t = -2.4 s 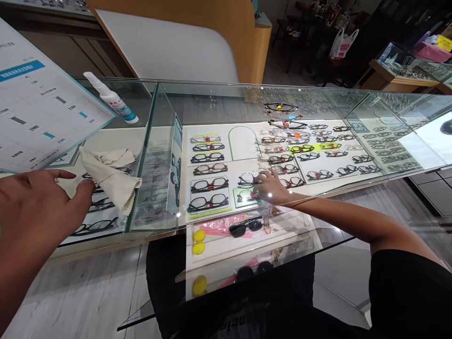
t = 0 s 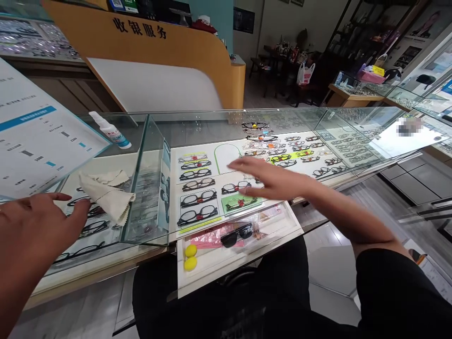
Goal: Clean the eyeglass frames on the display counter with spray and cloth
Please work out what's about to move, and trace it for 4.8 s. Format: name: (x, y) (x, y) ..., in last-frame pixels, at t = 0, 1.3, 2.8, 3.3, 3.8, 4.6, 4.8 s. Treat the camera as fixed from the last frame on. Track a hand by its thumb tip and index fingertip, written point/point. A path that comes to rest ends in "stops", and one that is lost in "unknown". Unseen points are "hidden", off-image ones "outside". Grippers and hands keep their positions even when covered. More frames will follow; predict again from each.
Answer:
dark eyeglasses with blue and orange tags: (262, 138) (265, 140) (244, 237) (238, 180) (234, 167) stops
right hand: (240, 193)/(222, 170) (267, 144)/(265, 145) (259, 238)/(258, 238) (243, 185)/(241, 186) (238, 174)/(236, 176) (235, 174)/(235, 177) (235, 172)/(236, 177)

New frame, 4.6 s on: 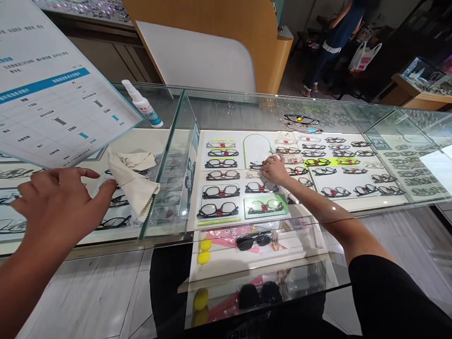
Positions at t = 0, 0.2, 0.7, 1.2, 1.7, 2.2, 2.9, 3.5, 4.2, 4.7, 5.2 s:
right hand: (262, 170)/(261, 173) (263, 168)/(262, 173) (267, 166)/(262, 161) (265, 166)/(262, 149) (266, 166)/(261, 147) (266, 161)/(263, 142) (267, 165)/(257, 151) (267, 165)/(257, 151) (231, 249)/(234, 251) (306, 119)/(306, 122) (301, 127)/(301, 127)

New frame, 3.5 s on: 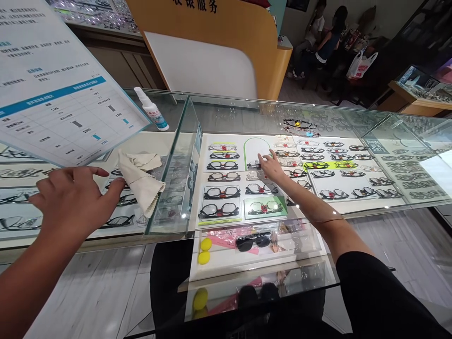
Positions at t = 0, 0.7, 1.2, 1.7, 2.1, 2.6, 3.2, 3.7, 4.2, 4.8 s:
black eyeglasses with yellow tag: (299, 124) (299, 124) (299, 124) (297, 123) (294, 121) (286, 205) (252, 207) (252, 150) (257, 145) (257, 147)
right hand: (267, 167)/(258, 154) (231, 248)/(235, 250) (304, 123)/(305, 126) (300, 131)/(300, 131) (299, 131)/(300, 130) (308, 218)/(302, 214) (259, 212)/(258, 216) (255, 160)/(251, 159) (261, 152)/(258, 155) (259, 153)/(258, 156)

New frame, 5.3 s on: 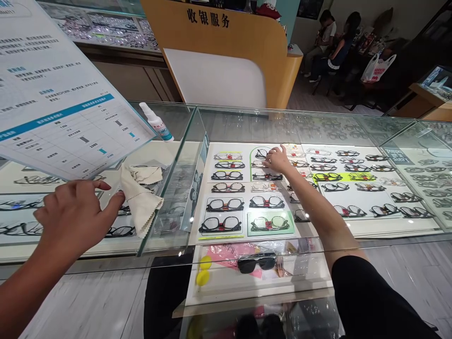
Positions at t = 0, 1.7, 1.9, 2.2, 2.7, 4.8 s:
white and blue information sign: (58, 94) outside outside outside (340, 72) (365, 167)
white drawer holding sunglasses and yellow case: (259, 271) (259, 271) (259, 271) (260, 281) (262, 283) (252, 264)
left hand: (121, 186)/(106, 186) (91, 183)/(38, 173) (60, 163)/(54, 162) outside (274, 155)/(269, 156) unknown
right hand: (263, 161)/(266, 163) (235, 199)/(245, 207) (226, 258)/(243, 262) (229, 319)/(258, 324) outside/(269, 309) (255, 257)/(264, 223)

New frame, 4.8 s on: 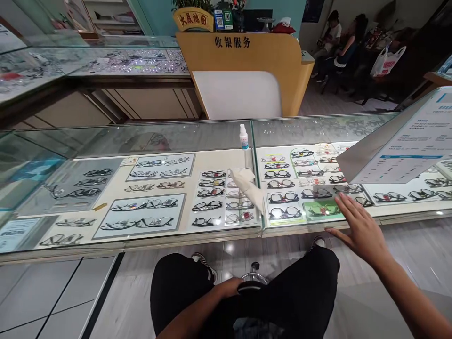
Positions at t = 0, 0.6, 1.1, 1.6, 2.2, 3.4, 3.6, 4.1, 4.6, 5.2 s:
white drawer holding red and gray tags: (198, 241) (198, 241) (195, 240) (192, 258) (170, 272) stops
cream cleaning cloth: (247, 187) (247, 187) (247, 187) (247, 187) (227, 186) (159, 223) (154, 228) (132, 213) (80, 220) (19, 228)
right hand: (328, 224)/(336, 197) (336, 220)/(342, 198) (334, 221)/(345, 201) (328, 227)/(342, 210) (229, 190)/(235, 193) (182, 206)/(187, 214) (175, 207)/(182, 216) (180, 209)/(185, 196) (192, 287)/(204, 286) (236, 226)/(239, 223)

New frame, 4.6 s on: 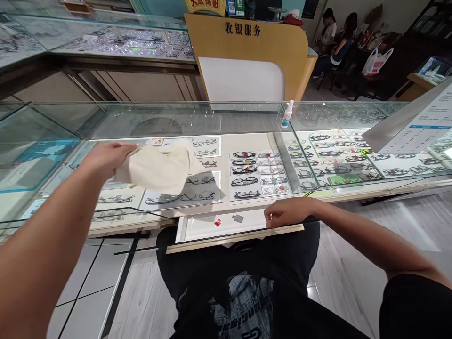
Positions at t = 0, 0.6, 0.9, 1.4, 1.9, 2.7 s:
cream cleaning cloth: (181, 165) (117, 173) stops
clear pale pink eyeglasses: (275, 190) (275, 190) (274, 190) (274, 190) (271, 190) (255, 196)
right hand: (267, 225)/(274, 226) (276, 192)/(276, 191) (276, 190)/(276, 187) (279, 186)/(277, 188) (275, 190)/(273, 192) (264, 197)/(263, 199)

